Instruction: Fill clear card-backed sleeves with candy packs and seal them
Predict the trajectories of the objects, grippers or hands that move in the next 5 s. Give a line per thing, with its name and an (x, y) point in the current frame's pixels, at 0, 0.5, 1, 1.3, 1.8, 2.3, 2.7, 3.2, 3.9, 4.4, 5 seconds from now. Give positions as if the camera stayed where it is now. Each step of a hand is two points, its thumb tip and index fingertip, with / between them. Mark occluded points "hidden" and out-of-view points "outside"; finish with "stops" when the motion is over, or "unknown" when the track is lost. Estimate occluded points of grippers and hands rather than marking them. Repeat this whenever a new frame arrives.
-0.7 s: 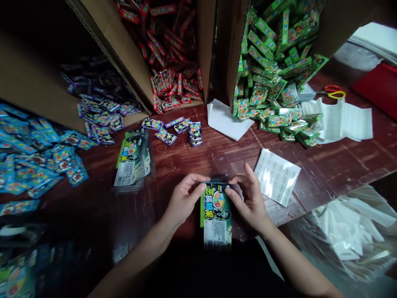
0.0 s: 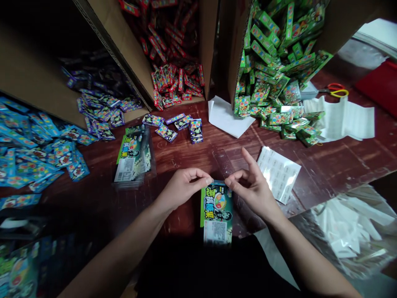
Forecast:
green card-backed clear sleeve: (216, 214) (219, 214) (218, 216) (143, 229) outside outside outside outside outside outside hidden
green card-backed clear sleeve: (130, 156) (130, 156) (130, 156) (130, 156) (130, 156) (193, 194) (203, 210) (203, 188) (195, 181) stops
blue candy pack: hidden hidden hidden hidden hidden hidden hidden hidden hidden (80, 129) (230, 154)
purple candy pack: hidden hidden hidden hidden hidden hidden hidden hidden hidden (94, 105) (246, 148)
left hand: (212, 181)/(212, 183) (218, 186)/(218, 184) (214, 196)/(211, 180) (145, 235)/(97, 209) (60, 248)/outside (194, 186)/(197, 173) (209, 213)/(210, 197) (191, 175)/(185, 168) (59, 162)/(30, 163) (120, 149)/(98, 134) (226, 170)/(220, 143)
right hand: (229, 181)/(243, 149) (227, 191)/(226, 186) (219, 190)/(213, 182) (111, 216)/(122, 209) (140, 199)/(140, 193) (200, 184)/(195, 164) (221, 194)/(218, 193) (203, 177)/(205, 177) (106, 145)/(101, 127) (147, 120)/(143, 116) (242, 166)/(229, 137)

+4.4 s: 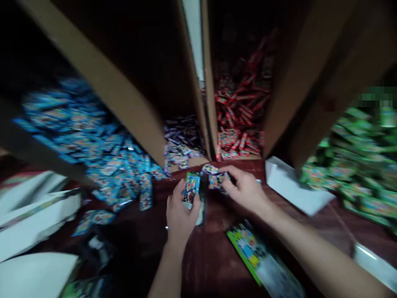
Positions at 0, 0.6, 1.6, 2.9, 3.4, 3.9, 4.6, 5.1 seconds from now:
green card-backed clear sleeve: (261, 261) (261, 261) (261, 261) (261, 261) (261, 261) (261, 261) (260, 270) (240, 274)
blue candy pack: (191, 188) (352, 270) (313, 255) (393, 273) (393, 273) (393, 273) (360, 277) (340, 293)
purple candy pack: (218, 181) (388, 276) (344, 260) (392, 271) (392, 271) (385, 281) (376, 296) outside
red candy pack: hidden hidden hidden (338, 247) (363, 273) (338, 265) hidden hidden
left hand: (196, 198)/(185, 182) (314, 270)/(300, 221) (300, 283)/(295, 228) (330, 243)/(340, 245) (368, 287)/(383, 258) (343, 290)/(339, 259) outside/(289, 292) outside/(251, 256)
right hand: (226, 180)/(221, 173) (345, 276)/(316, 219) (315, 286)/(300, 219) outside outside outside/(380, 245) outside/(291, 247) (304, 293)/(291, 259)

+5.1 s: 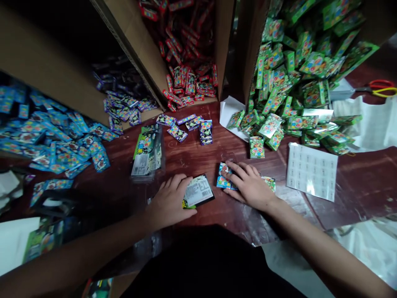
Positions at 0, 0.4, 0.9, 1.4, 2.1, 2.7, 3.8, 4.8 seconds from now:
green card-backed clear sleeve: (189, 194) (195, 196) (203, 193) (207, 193) (211, 195) (216, 195) (230, 195) (227, 204)
blue candy pack: (224, 176) (229, 199) hidden hidden hidden hidden hidden hidden
purple candy pack: (234, 184) (238, 188) (243, 194) (246, 195) hidden hidden hidden hidden
green candy pack: (268, 185) (268, 185) hidden hidden (261, 203) (253, 196) hidden hidden
left hand: (192, 210)/(193, 180) (200, 212)/(206, 182) (207, 211)/(214, 180) (209, 209)/(216, 179) (215, 212)/(224, 182) (218, 213)/(227, 182) (226, 174)/(220, 157) (224, 176)/(225, 176)
right hand: (227, 190)/(222, 174) (224, 215)/(217, 187) (245, 213)/(236, 184) (242, 212)/(235, 185) (250, 219)/(240, 188) (255, 217)/(247, 184) (250, 174)/(255, 164) (239, 180)/(238, 180)

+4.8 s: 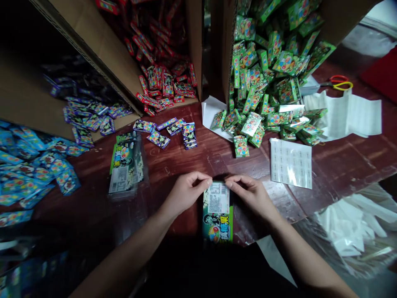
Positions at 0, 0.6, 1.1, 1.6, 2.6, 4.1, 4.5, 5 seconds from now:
green card-backed clear sleeve: (218, 213) (219, 209) (222, 204) (222, 204) (220, 210) (203, 176) (215, 213) (213, 222)
glossy white label sheet: (291, 163) (291, 163) (290, 161) (291, 162) (271, 187) stops
left hand: (213, 183)/(213, 183) (214, 184)/(213, 183) (218, 178)/(217, 177) (218, 178)/(216, 177) (216, 183)/(218, 173) (178, 181)/(165, 164) (210, 199)/(203, 177) (202, 193)/(207, 190)
right hand: (228, 185)/(226, 184) (233, 184)/(231, 183) (279, 136)/(275, 134) (280, 141)/(278, 143) (262, 172)/(255, 155) (233, 185)/(257, 163) (233, 193)/(247, 158) (225, 200)/(234, 172)

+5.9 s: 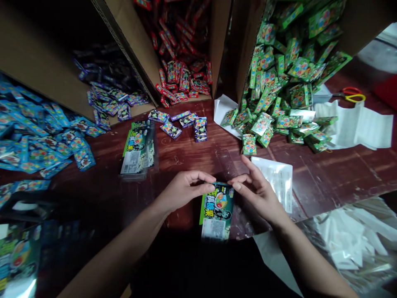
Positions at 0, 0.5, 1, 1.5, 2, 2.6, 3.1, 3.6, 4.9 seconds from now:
green card-backed clear sleeve: (216, 213) (220, 214) (210, 222) outside outside outside outside outside outside
stack of filled candy sleeves: (50, 257) (50, 257) (50, 257) (50, 257) (50, 257) (50, 257) (50, 257) (50, 257) (23, 285)
left hand: (214, 187)/(215, 183) (221, 189)/(222, 185) (211, 192)/(213, 186) outside outside outside outside outside outside
right hand: (236, 185)/(242, 156) (228, 194)/(228, 186) (219, 195)/(216, 188) outside (43, 221)/(53, 223) (64, 234)/(54, 234) (76, 265)/(64, 222) (62, 267)/(66, 236) (76, 261)/(27, 242)

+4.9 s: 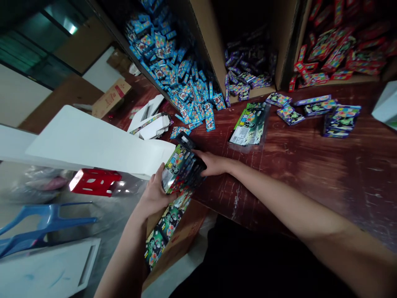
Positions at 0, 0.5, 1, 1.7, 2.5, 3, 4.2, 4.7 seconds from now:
green card-backed clear sleeve: (174, 167) (155, 170) (154, 172) (175, 170) (192, 158) stops
green card-backed clear sleeve: hidden (179, 180) (199, 164) (265, 159) (322, 182) (314, 167) (335, 235) (342, 240)
stack of filled candy sleeves: (182, 171) (161, 173) (161, 175) (184, 174) (200, 162) stops
left hand: (177, 191)/(162, 164) (161, 194)/(143, 167) (161, 197)/(142, 169) (185, 188)/(164, 157) (336, 168)/(350, 169) (326, 195)/(361, 153) (328, 259)/(366, 240) (340, 269)/(389, 246)
right hand: (202, 175)/(189, 151) (200, 176)/(180, 155) (221, 166)/(202, 141) (289, 180)/(291, 136) (375, 171)/(366, 157) (376, 208)/(358, 179) outside/(376, 262) outside

